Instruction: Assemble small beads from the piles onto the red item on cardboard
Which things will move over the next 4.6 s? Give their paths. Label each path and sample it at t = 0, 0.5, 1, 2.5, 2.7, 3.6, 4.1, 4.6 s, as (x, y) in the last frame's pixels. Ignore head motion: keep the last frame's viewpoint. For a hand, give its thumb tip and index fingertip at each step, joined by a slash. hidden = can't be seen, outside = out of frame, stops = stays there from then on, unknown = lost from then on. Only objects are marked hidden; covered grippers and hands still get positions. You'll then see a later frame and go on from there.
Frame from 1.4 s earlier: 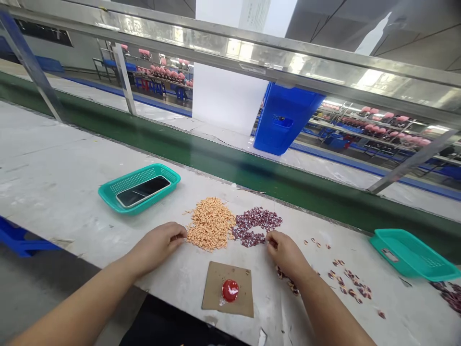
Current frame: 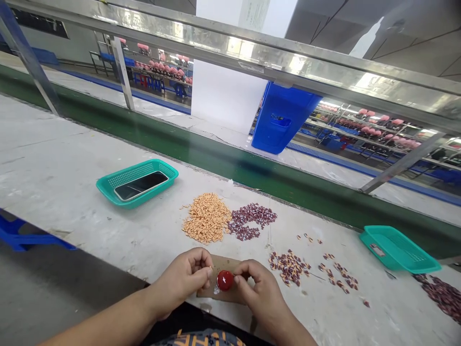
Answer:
small orange bead: (212, 269) (215, 278) (219, 280) hidden hidden hidden hidden hidden
small purple bead: (234, 277) (225, 277) (222, 279) hidden hidden hidden hidden hidden
left hand: (216, 274)/(210, 272) (220, 279)/(212, 280) (224, 285)/(217, 286) (202, 239)/(202, 243) (194, 228)/(193, 233) (187, 236)/(188, 245) (214, 279)/(213, 281) (214, 288)/(216, 289)
right hand: (239, 277)/(234, 280) (232, 280)/(224, 285) (226, 277)/(225, 283) (279, 257)/(271, 255) (256, 242)/(249, 243) (244, 260)/(236, 260) (215, 290)/(219, 289) (217, 296)/(219, 296)

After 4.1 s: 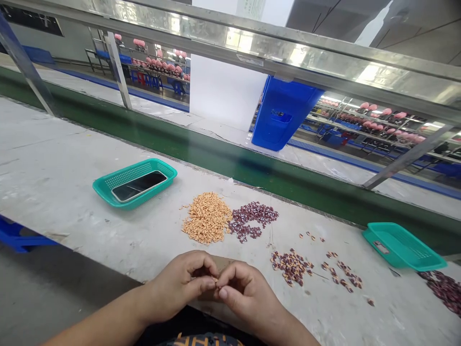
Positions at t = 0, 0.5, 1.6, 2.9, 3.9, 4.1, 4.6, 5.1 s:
small orange bead: (216, 283) (216, 286) (218, 303) (217, 285) (220, 290) hidden hidden hidden
small purple bead: hidden hidden hidden (220, 286) (222, 290) (233, 283) hidden hidden
left hand: (215, 282)/(214, 284) (215, 291)/(217, 292) (207, 299)/(204, 313) (220, 291)/(214, 295) (215, 292)/(217, 305) (218, 286)/(228, 282) (194, 237)/(197, 236) (187, 237)/(190, 245)
right hand: (215, 293)/(220, 293) (218, 300)/(221, 300) (220, 318)/(220, 322) (222, 285)/(222, 291) (223, 292)/(221, 300) (241, 280)/(238, 286) (249, 247)/(245, 247) (247, 247)/(242, 251)

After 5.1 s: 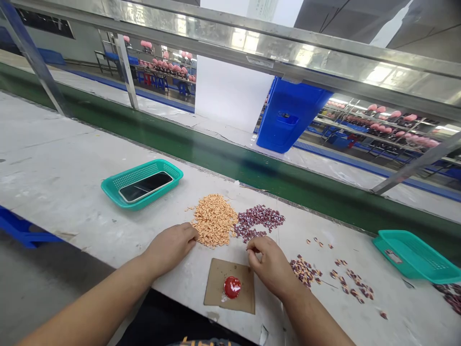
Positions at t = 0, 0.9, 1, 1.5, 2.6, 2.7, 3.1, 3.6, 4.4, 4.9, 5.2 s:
small orange bead: hidden hidden hidden (220, 283) (224, 285) (225, 285) (226, 291) hidden hidden hidden hidden
small purple bead: (248, 250) (243, 268) (242, 270) (239, 282) (229, 286) (229, 286) (228, 291) (277, 266) hidden hidden hidden
small purple bead: hidden hidden hidden hidden hidden hidden hidden hidden hidden (239, 255) (219, 281)
left hand: (192, 239)/(195, 247) (219, 287)/(225, 296) (219, 290)/(224, 297) (224, 289)/(218, 288) (229, 288)/(222, 294) (229, 288)/(222, 294) (230, 295)/(223, 299) (218, 264)/(218, 261) (180, 224)/(183, 227) (186, 232)/(187, 241) (209, 262)/(208, 264)
right hand: (253, 251)/(248, 255) (225, 293)/(229, 297) (224, 294)/(229, 297) (244, 284)/(240, 288) (231, 284)/(231, 292) (231, 284)/(231, 292) (230, 289)/(230, 299) (279, 269)/(275, 272) (249, 239)/(247, 245) (243, 259)/(238, 260) (221, 284)/(223, 284)

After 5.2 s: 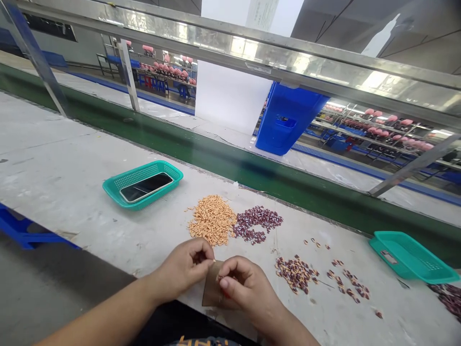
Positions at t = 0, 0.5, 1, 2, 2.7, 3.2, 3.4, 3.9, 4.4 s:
small orange bead: (214, 260) (219, 277) (220, 285) (222, 286) (225, 294) hidden hidden hidden hidden
small purple bead: (218, 279) (232, 288) (236, 281) (225, 285) (227, 294) hidden hidden hidden hidden
small purple bead: hidden hidden hidden hidden hidden hidden hidden (249, 248) (243, 259)
left hand: (208, 261)/(207, 263) (224, 279)/(221, 279) (225, 287)/(219, 289) (228, 288)/(221, 292) (231, 297)/(222, 295) (204, 243)/(205, 243) (192, 232)/(194, 234) (190, 236)/(194, 241) (186, 238)/(189, 245)
right hand: (220, 282)/(222, 282) (233, 287)/(233, 292) (240, 283)/(235, 286) (228, 283)/(227, 289) (226, 292)/(227, 301) (273, 256)/(266, 255) (257, 243)/(253, 246) (255, 252)/(248, 254) (248, 263)/(241, 262)

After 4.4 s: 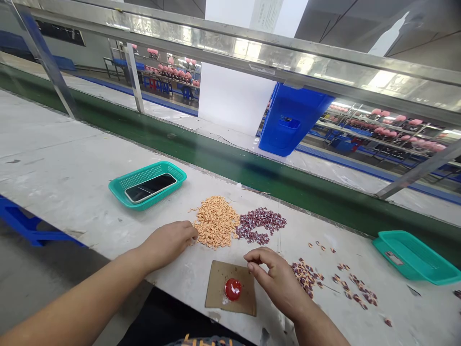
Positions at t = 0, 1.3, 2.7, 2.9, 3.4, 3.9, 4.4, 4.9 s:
small orange bead: hidden (219, 303) (223, 287) (223, 289) hidden hidden hidden hidden
small purple bead: (246, 261) hidden (225, 288) (226, 290) (241, 286) hidden hidden hidden
left hand: (190, 239)/(193, 246) (224, 310)/(216, 307) (227, 288)/(220, 291) (227, 291)/(220, 293) (229, 292)/(229, 277) (200, 241)/(201, 239) (194, 241)/(198, 248) (202, 248)/(203, 250)
right hand: (252, 265)/(244, 264) (232, 319)/(231, 316) (230, 288)/(229, 297) (229, 289)/(229, 299) (248, 283)/(249, 292) (257, 248)/(253, 248) (253, 237)/(250, 243) (248, 252)/(243, 255)

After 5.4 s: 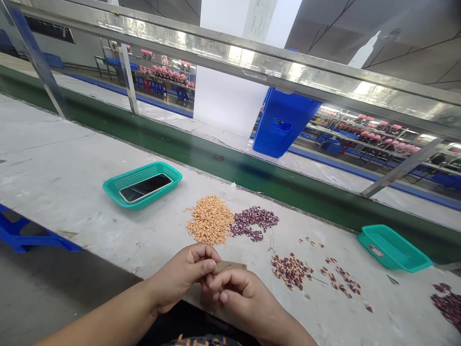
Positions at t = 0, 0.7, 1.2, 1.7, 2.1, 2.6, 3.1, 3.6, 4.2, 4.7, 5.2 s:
cardboard square with red blob: (227, 268) (227, 268) (227, 268) (227, 268) (227, 268) (227, 268) (227, 268) (227, 268) (225, 284) (229, 273) (229, 273)
small orange bead: hidden hidden (214, 278) (218, 279) (219, 281) (219, 285) (223, 289) (223, 292) hidden hidden hidden
small purple bead: hidden hidden (235, 281) (226, 282) (222, 281) (221, 285) (224, 289) (226, 292) (267, 272) hidden hidden
left hand: (221, 265)/(217, 264) (227, 287)/(221, 291) (220, 281)/(214, 284) (223, 282)/(219, 286) (224, 282)/(219, 287) (222, 286)/(216, 289) (222, 291)/(219, 298) (223, 290)/(220, 297) (211, 301)/(222, 263) (211, 286)/(225, 255) (201, 244)/(202, 249)
right hand: (215, 297)/(210, 297) (222, 300)/(224, 303) (238, 280)/(237, 286) (230, 283)/(228, 289) (225, 280)/(224, 287) (221, 286)/(224, 296) (223, 290)/(228, 300) (226, 294)/(229, 301) (268, 274)/(268, 279) (264, 247)/(259, 245) (258, 242)/(252, 245)

